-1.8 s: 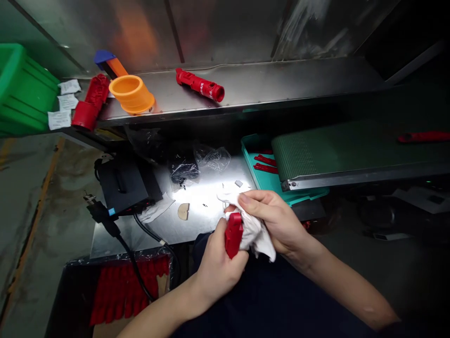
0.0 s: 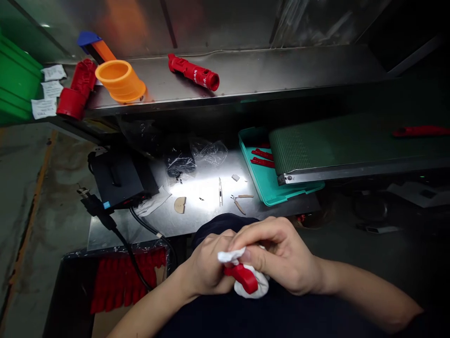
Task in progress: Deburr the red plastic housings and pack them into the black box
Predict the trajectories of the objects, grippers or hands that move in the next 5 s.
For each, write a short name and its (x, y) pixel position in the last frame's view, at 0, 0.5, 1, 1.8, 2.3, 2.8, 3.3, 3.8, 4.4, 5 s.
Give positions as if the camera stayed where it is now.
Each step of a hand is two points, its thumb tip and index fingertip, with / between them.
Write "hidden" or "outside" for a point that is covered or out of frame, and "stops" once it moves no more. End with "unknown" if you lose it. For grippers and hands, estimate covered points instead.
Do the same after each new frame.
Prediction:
red plastic housing: (239, 273) (221, 252) (225, 255) (236, 278) (245, 266) (193, 223) (145, 227) (138, 213) (191, 203) (206, 205)
white cleaning cloth: (249, 276) (228, 297) (251, 243) (243, 277) (258, 289) (234, 214) (227, 202) stops
small black clip: hidden hidden hidden hidden hidden hidden (183, 186) (165, 199) (210, 208) (229, 216)
right hand: (235, 255)/(223, 259) (240, 298)/(214, 281) (242, 227)/(230, 223) (236, 251)/(231, 253) (272, 309)/(246, 274) (223, 207)/(222, 206) (181, 190)/(183, 186) (161, 195)/(169, 201) (215, 204)/(214, 208) (236, 219)/(226, 212)

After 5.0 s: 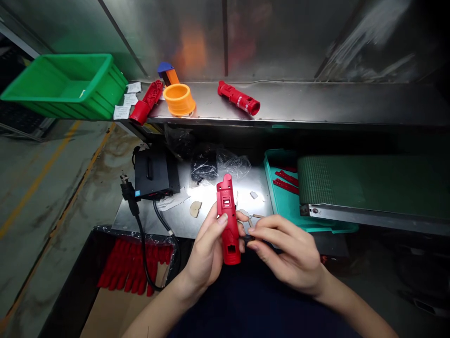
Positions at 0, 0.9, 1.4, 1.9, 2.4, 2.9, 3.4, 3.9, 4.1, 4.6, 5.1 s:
red plastic housing: (228, 220) (221, 219) (208, 213) (215, 212) (217, 210) (211, 216) (231, 223) (226, 227) (224, 228) (217, 226) (205, 215)
small black clip: (248, 238) (236, 236) (230, 235) (232, 235) (222, 223) (215, 234) (232, 243) (228, 248) (225, 249) (216, 241) (207, 234)
beige-handled cutting pliers: (256, 217) hidden hidden hidden (255, 219) (255, 229) (255, 244) (250, 244) (246, 243) (240, 242) (243, 226)
left hand: (228, 213)/(238, 207) (218, 215)/(230, 205) (217, 227)/(215, 210) (231, 233)/(226, 208) (217, 207)/(219, 201) (205, 201)/(217, 208) (225, 202)/(241, 218) (223, 209)/(236, 220) (223, 209)/(235, 220) (217, 211)/(225, 226) (205, 200)/(215, 210)
right hand: (254, 242)/(247, 233) (230, 246)/(222, 237) (230, 239)/(229, 229) (238, 232)/(236, 219) (251, 214)/(254, 210) unknown

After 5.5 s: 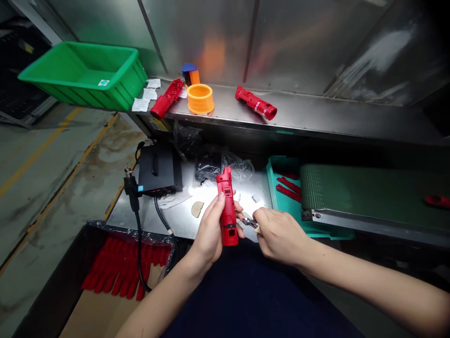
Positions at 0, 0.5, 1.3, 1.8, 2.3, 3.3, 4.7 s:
red plastic housing: (227, 207) (239, 223) (241, 229) (241, 229) (234, 223) (206, 198) (205, 196)
small black clip: (230, 226) (235, 241) (237, 247) (234, 244) (232, 242) (225, 224) (227, 222)
beige-handled cutting pliers: (255, 225) (256, 233) (253, 235) (248, 237) (253, 235) (243, 241) (239, 235)
left hand: (227, 192)/(237, 194) (243, 203)/(251, 215) (251, 210)/(257, 220) (251, 210)/(254, 220) (238, 206)/(244, 217) (211, 209)/(219, 198) (214, 206)/(203, 178)
right hand: (264, 229)/(258, 230) (256, 223)/(261, 220) (252, 224)/(256, 220) (253, 222)/(258, 222) (255, 220)/(260, 224) (251, 245)/(245, 244) (251, 237)/(245, 241)

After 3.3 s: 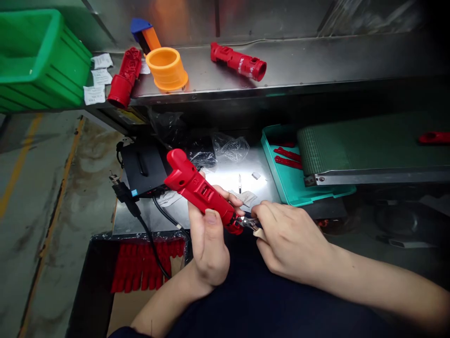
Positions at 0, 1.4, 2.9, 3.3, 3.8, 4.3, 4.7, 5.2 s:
red plastic housing: (204, 194) (202, 192) (205, 193) (205, 194) (205, 194) (210, 193) (228, 200) (250, 202)
beige-handled cutting pliers: (255, 227) (253, 220) (258, 223) (259, 224) (260, 226) (281, 207) (262, 200) (263, 197)
left hand: (212, 206)/(219, 191) (215, 202)/(194, 171) (213, 206)/(215, 178) (216, 206)/(213, 178) (215, 207)/(224, 189) (206, 193)/(216, 179) (252, 194)/(238, 194) (261, 204)/(255, 197)
right hand: (264, 229)/(258, 229) (262, 220)/(257, 226) (264, 224)/(259, 226) (265, 222)/(260, 226) (268, 219)/(259, 225) (274, 211)/(268, 207) (258, 204)/(261, 198) (255, 198)/(255, 192)

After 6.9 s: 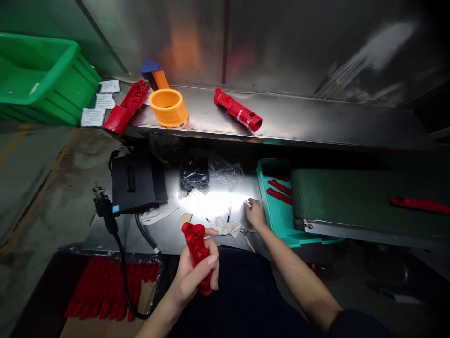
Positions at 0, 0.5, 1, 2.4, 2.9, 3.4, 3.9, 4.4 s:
red plastic housing: (199, 256) (222, 292) (247, 326) (246, 316) (226, 271) (230, 271) (223, 261) (226, 265)
small white wipe: (248, 203) (252, 216) (260, 321) (258, 312) (270, 292) (255, 294) (249, 286) (252, 288)
left hand: (213, 254)/(215, 237) (230, 282)/(238, 264) (247, 312)/(258, 297) (242, 304)/(252, 296) (236, 271)/(236, 271) (233, 274)/(236, 259) (236, 265)/(228, 255) (233, 271)/(228, 255)
right hand: (244, 202)/(247, 199) (249, 218)/(249, 215) (268, 331)/(257, 332) (264, 311)/(262, 325) (272, 295)/(265, 275) (256, 290)/(249, 293) (255, 283)/(250, 275) (253, 284)/(253, 283)

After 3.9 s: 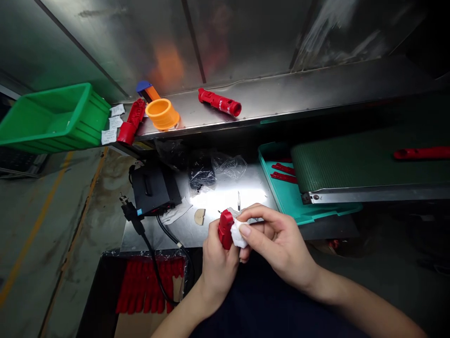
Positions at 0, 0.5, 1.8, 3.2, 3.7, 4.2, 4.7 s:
red plastic housing: (226, 230) (229, 233) (216, 232) (230, 266) (219, 252) (223, 257) (226, 237)
small white wipe: (239, 233) (261, 237) (255, 197) hidden (159, 227) (155, 238) (247, 202)
left hand: (237, 232)/(230, 226) (236, 237)/(230, 225) (230, 222)/(224, 217) (249, 250)/(235, 248) (236, 242)/(228, 235) (236, 250)/(230, 242) (234, 241)/(231, 236)
right hand: (240, 227)/(238, 225) (243, 233)/(243, 232) (252, 198)/(254, 196) (248, 195)/(251, 190) (220, 228)/(214, 227) (223, 228)/(217, 230) (252, 196)/(255, 196)

